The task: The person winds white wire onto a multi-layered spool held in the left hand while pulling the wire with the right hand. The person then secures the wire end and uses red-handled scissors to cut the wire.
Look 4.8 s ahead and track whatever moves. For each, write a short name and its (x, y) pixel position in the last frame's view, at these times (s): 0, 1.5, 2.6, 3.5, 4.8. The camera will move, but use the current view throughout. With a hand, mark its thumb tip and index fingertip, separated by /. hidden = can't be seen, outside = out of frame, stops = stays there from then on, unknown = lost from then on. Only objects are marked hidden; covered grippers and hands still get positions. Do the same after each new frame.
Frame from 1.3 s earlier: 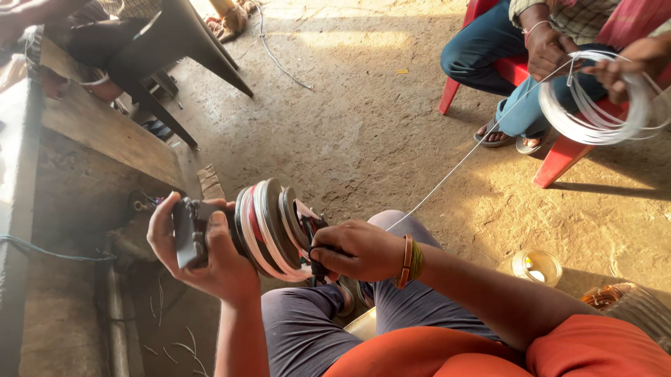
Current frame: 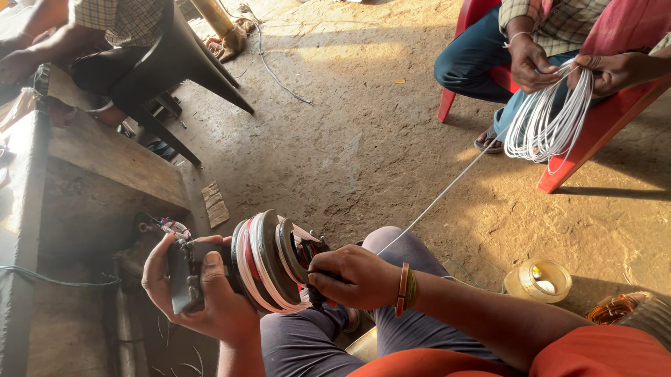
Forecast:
long white wire: (457, 179) (444, 179) (451, 230) (453, 195) (452, 186)

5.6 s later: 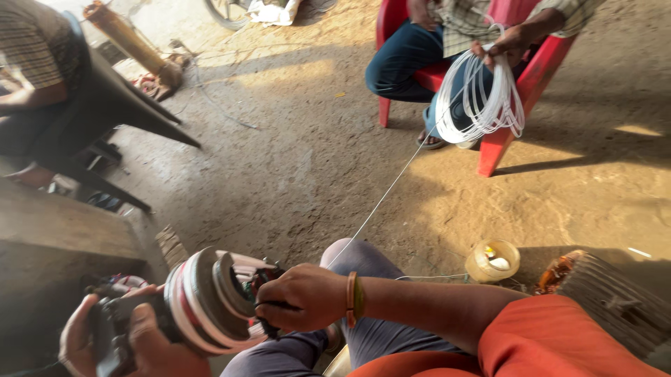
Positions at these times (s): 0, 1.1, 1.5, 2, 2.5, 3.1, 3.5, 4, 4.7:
multi-layered winding spool on metal frame: (201, 302) (185, 289) (182, 287) (187, 277) (181, 283) (183, 278) stops
long white wire: (390, 188) (335, 256) (361, 243) (381, 233) (379, 227) (376, 220) (375, 215) hidden hidden
small black cloth wad: (267, 317) (300, 353) (233, 199) (299, 295) (220, 199) outside (277, 238) (210, 249) (251, 310)
left hand: (146, 300)/(92, 287) (133, 270)/(85, 268) (138, 277)/(84, 270) (121, 264)/(86, 258) (126, 262)/(80, 257) (122, 255)/(81, 252) (117, 259)/(72, 256) stops
right hand: (261, 315)/(275, 314) (285, 332)/(288, 333) (235, 195)/(231, 198) (299, 303)/(305, 297) (224, 195)/(222, 201) (272, 347)/(259, 346) (279, 231)/(270, 237) (230, 247)/(227, 251) (253, 283)/(250, 283)

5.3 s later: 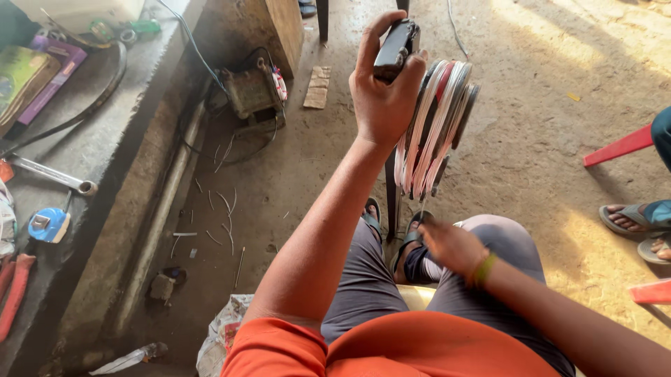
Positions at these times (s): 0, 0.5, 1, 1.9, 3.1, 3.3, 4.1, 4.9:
multi-layered winding spool on metal frame: (434, 124) (438, 127) (436, 118) (440, 131) (451, 124) (447, 123) (451, 125) (450, 138)
long white wire: hidden hidden hidden (588, 200) (573, 255) hidden hidden (585, 222)
small black cloth wad: (424, 220) (481, 106) (429, 223) (499, 74) (426, 226) (464, 168) (499, 92) (501, 85)
left hand: (415, 54)/(403, 18) (420, 58)/(411, 21) (412, 55)/(401, 16) (420, 62)/(413, 25) (429, 53)/(418, 17) (430, 58)/(420, 19) (435, 58)/(423, 22) (434, 68)/(426, 26)
right hand: (418, 228)/(420, 225) (486, 107)/(472, 115) (480, 224)/(464, 210) (514, 70)/(511, 76) (429, 238)/(433, 236) (482, 167)/(481, 178) (529, 110)/(518, 108) (511, 101)/(511, 99)

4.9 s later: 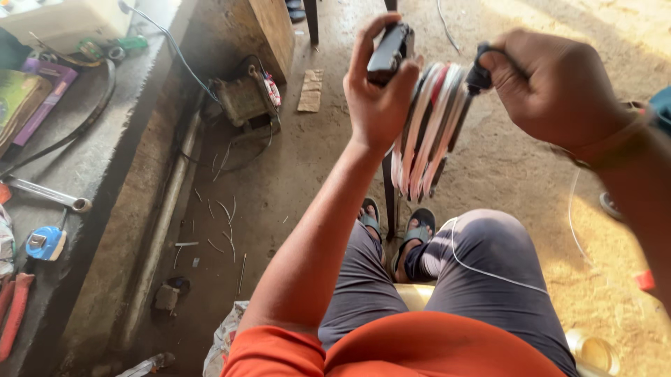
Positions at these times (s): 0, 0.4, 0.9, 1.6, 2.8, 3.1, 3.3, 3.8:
multi-layered winding spool on metal frame: (431, 128) (433, 113) (433, 123) (424, 116) (431, 110) (428, 111) (434, 122) (433, 120)
long white wire: (571, 204) (547, 217) (629, 249) hidden hidden hidden hidden hidden
small black cloth wad: (480, 71) (426, 205) (491, 71) (477, 86) (426, 218) (421, 232) (477, 89) (412, 252)
left hand: (410, 58)/(398, 16) (409, 47)/(396, 8) (410, 55)/(399, 15) (403, 50)/(392, 13) (403, 43)/(386, 6) (398, 46)/(386, 8) (404, 54)/(394, 10) (404, 50)/(392, 9)
right hand: (491, 86)/(492, 85) (429, 208)/(428, 202) (509, 85)/(494, 87) (503, 98)/(494, 103) (422, 220)/(422, 212) (452, 217)/(434, 202) (481, 83)/(481, 91) (433, 245)/(435, 243)

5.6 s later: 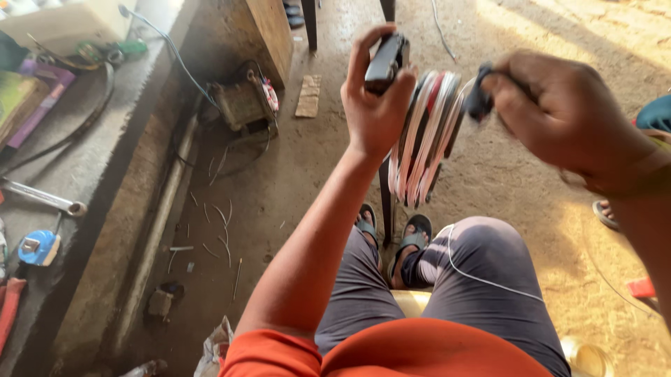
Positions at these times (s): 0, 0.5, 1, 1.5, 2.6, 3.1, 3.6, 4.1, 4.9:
long white wire: (608, 283) (561, 250) (492, 234) (417, 216) hidden (558, 247) (560, 244) (563, 241) (584, 210)
small black cloth wad: (479, 96) (415, 235) (470, 127) (419, 248) (438, 180) (440, 199) (429, 210) (441, 200) (454, 168)
left hand: (404, 70)/(393, 29) (404, 60)/(394, 24) (408, 71)/(401, 26) (409, 63)/(402, 26) (404, 72)/(397, 33) (409, 73)/(405, 35) (403, 80)/(398, 37) (405, 73)/(399, 32) (411, 78)/(407, 35)
right hand: (492, 112)/(486, 117) (416, 245)/(412, 235) (477, 131)/(466, 136) (430, 247)/(431, 251) (469, 177)/(455, 181) (441, 202)/(441, 197) (457, 200)/(451, 201) (440, 201)/(439, 198) (464, 167)/(457, 164)

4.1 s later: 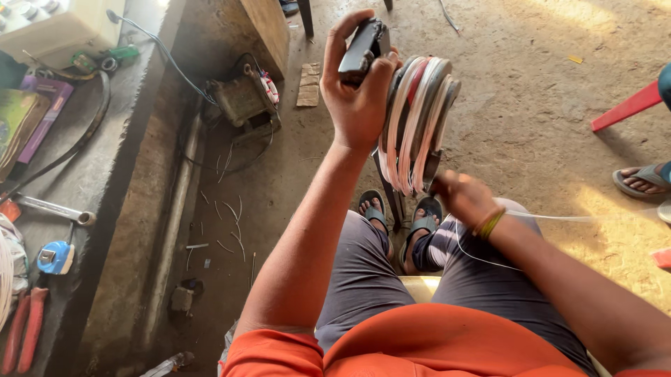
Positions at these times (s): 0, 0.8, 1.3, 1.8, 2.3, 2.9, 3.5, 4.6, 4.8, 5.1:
multi-layered winding spool on metal frame: (415, 121) (421, 123) (416, 121) (419, 125) (423, 133) (417, 150) (411, 154) (345, 175) (337, 180) (345, 181)
long white wire: (561, 218) (580, 185) (572, 190) (565, 193) (580, 188) (611, 178) (610, 183) (616, 194) (613, 185) (553, 171)
small black cloth wad: (436, 186) (446, 152) (412, 238) (439, 183) (428, 214) (461, 148) (456, 167) (421, 209) (411, 207) (413, 210)
left hand: (381, 60)/(370, 19) (388, 65)/(379, 21) (385, 62)/(374, 23) (386, 65)/(374, 26) (392, 76)/(384, 28) (383, 101)/(361, 48) (469, 235)/(453, 204) (399, 195)/(408, 186) (402, 193)/(406, 184) (410, 198)/(417, 194)
right hand: (435, 187)/(434, 184) (456, 150)/(449, 148) (440, 215)/(436, 220) (443, 186)/(441, 185) (456, 214)/(447, 206) (470, 147)/(469, 143) (465, 172)/(463, 163) (426, 208)/(414, 210) stops

